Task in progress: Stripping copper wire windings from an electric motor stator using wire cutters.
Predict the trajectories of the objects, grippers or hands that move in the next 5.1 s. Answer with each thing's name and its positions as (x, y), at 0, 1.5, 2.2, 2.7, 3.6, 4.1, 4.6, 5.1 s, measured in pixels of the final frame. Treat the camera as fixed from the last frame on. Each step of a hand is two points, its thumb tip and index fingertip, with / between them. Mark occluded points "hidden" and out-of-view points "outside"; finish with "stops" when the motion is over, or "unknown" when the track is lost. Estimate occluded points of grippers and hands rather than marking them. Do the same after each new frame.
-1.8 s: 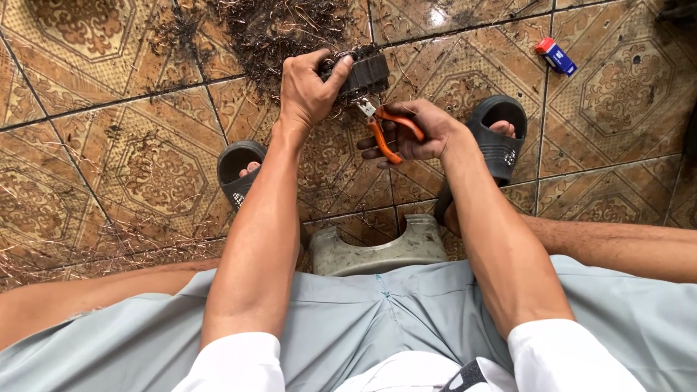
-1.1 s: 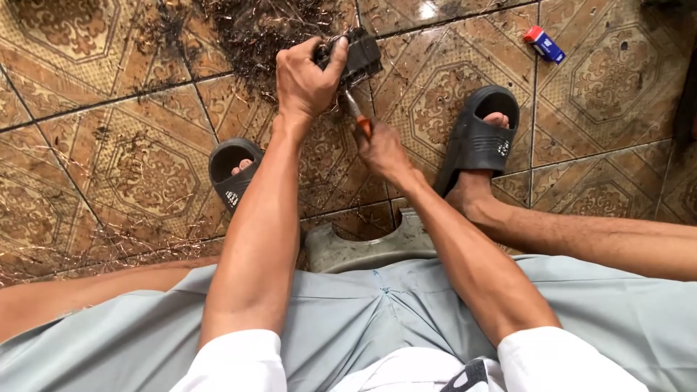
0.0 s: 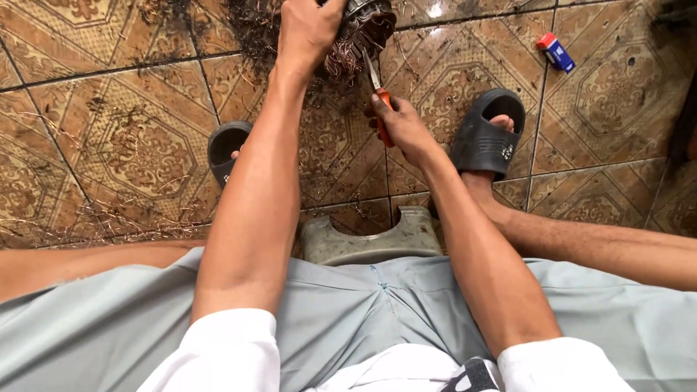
orange-handled pliers: (380, 98) (387, 88) (387, 97) (389, 93) (394, 96) (392, 98) (381, 89) (361, 89)
left hand: outside/(327, 7) outside/(346, 22) outside/(341, 2) (358, 4)/(332, 1) outside/(350, 16) (357, 3)/(331, 3) (357, 3)/(347, 18) outside/(348, 19)
right hand: (374, 95)/(371, 112) (378, 99)/(393, 113) (402, 129)/(391, 91) (391, 132)/(392, 75) (390, 105)/(391, 110) (393, 136)/(399, 84) (378, 126)/(386, 80) (379, 122)/(378, 94)

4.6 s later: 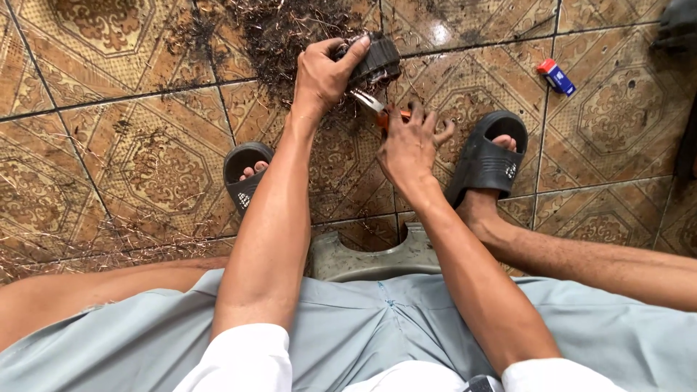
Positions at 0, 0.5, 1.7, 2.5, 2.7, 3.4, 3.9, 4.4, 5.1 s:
dark motor stator with copper windings: (371, 62) (373, 56) (381, 57) (384, 52) (383, 53) (381, 42) (395, 64) (391, 63) (381, 73)
orange-handled pliers: (387, 113) (368, 113) (380, 115) (382, 117) (380, 114) (375, 108) (381, 134) (384, 143) (390, 129)
left hand: (364, 40)/(355, 51) (366, 34)/(356, 52) (383, 34)/(356, 32) (388, 27)/(364, 41) (386, 29)/(363, 31) (378, 22)/(366, 29) (403, 38)/(373, 65) (390, 34)/(363, 62) (386, 55)/(362, 49)
right hand: (384, 148)/(391, 105) (385, 144)/(384, 117) (373, 122)/(373, 130) (380, 128)/(381, 135) (371, 120)/(373, 131) (376, 112)/(367, 126) (375, 149)/(381, 151) (377, 149)/(380, 155) (389, 127)/(381, 127)

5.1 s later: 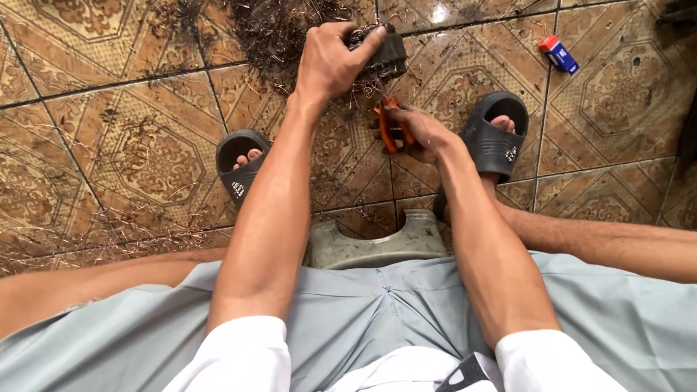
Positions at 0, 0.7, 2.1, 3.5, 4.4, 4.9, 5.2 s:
dark motor stator with copper windings: (378, 52) (382, 34) (375, 50) (378, 35) (380, 28) (383, 33) (387, 33)
left hand: (383, 32)/(358, 27) outside (367, 25)/(356, 55) (356, 14)/(343, 51) (348, 5)/(348, 41) (356, 11)/(355, 42) (364, 5)/(357, 37)
right hand: (387, 110)/(379, 111) (392, 126)/(407, 85) (396, 118)/(394, 113) (404, 132)/(402, 100) (398, 127)/(408, 98) (394, 107)/(388, 110) (405, 124)/(408, 95)

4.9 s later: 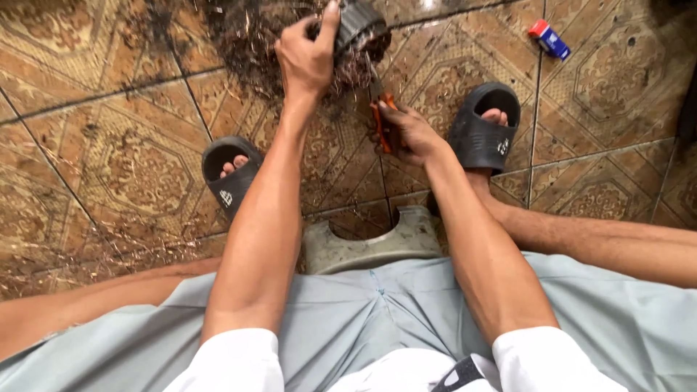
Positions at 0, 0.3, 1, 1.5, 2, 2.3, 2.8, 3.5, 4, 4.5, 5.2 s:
dark motor stator with copper windings: (358, 28) (362, 28) (350, 35) (333, 43) (353, 44) (354, 44) (355, 49) (359, 49) (355, 54) (359, 51) (359, 46)
orange-handled pliers: (382, 107) (375, 104) (363, 105) (375, 126) (366, 114) (369, 122) (369, 123) (341, 140) (374, 171) (391, 126) (372, 125)
left hand: (327, 8)/(331, 39) (336, 0)/(332, 34) (330, 12)/(330, 37) (299, 22)/(304, 43) (331, 16)/(337, 30) (336, 14)/(323, 2) (336, 20)/(324, 7) (340, 15)/(337, 0) (337, 19)/(331, 37) (349, 24)/(340, 14) (344, 24)/(338, 38)
right hand: (377, 103)/(372, 107) (391, 119)/(392, 89) (367, 137)/(376, 112) (372, 133)/(367, 133) (366, 119)/(360, 123) (370, 127)/(361, 128) (375, 127)/(366, 132) (349, 164)/(348, 137) (388, 190)/(389, 191) (387, 144)/(394, 145) (379, 142)/(381, 148)

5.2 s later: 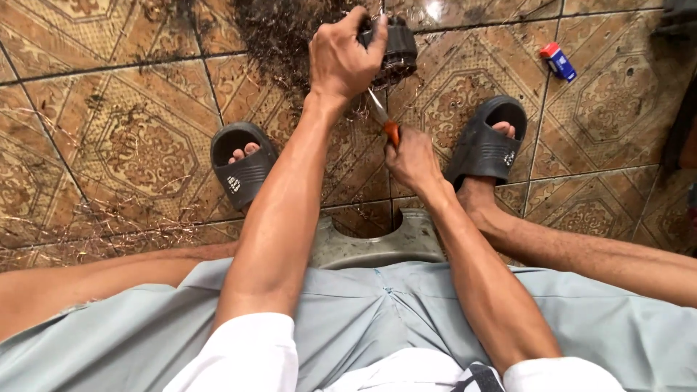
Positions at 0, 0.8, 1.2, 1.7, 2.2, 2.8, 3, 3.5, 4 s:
dark motor stator with copper windings: (391, 49) (392, 56) (392, 59) (391, 66) (395, 70) (389, 62) (391, 60) (390, 49) (390, 50)
orange-handled pliers: (389, 127) (395, 129) (394, 126) (399, 118) (397, 120) (392, 123) (407, 111) (399, 135) (406, 131)
left hand: (382, 26)/(370, 39) (384, 35)/(375, 45) (387, 36)/(377, 50) (375, 48)/(380, 55) (378, 54)/(376, 67) (366, 46)/(371, 52) (369, 42)/(375, 35) (369, 23)/(373, 34) (368, 26)/(373, 25)
right hand: (394, 145)/(395, 151) (390, 129)/(390, 135) (396, 119)/(388, 138) (401, 108)/(392, 119) (402, 107)/(398, 112) (387, 126)/(392, 125) (400, 118)/(404, 114) (394, 151)/(416, 123) (399, 143)/(416, 139)

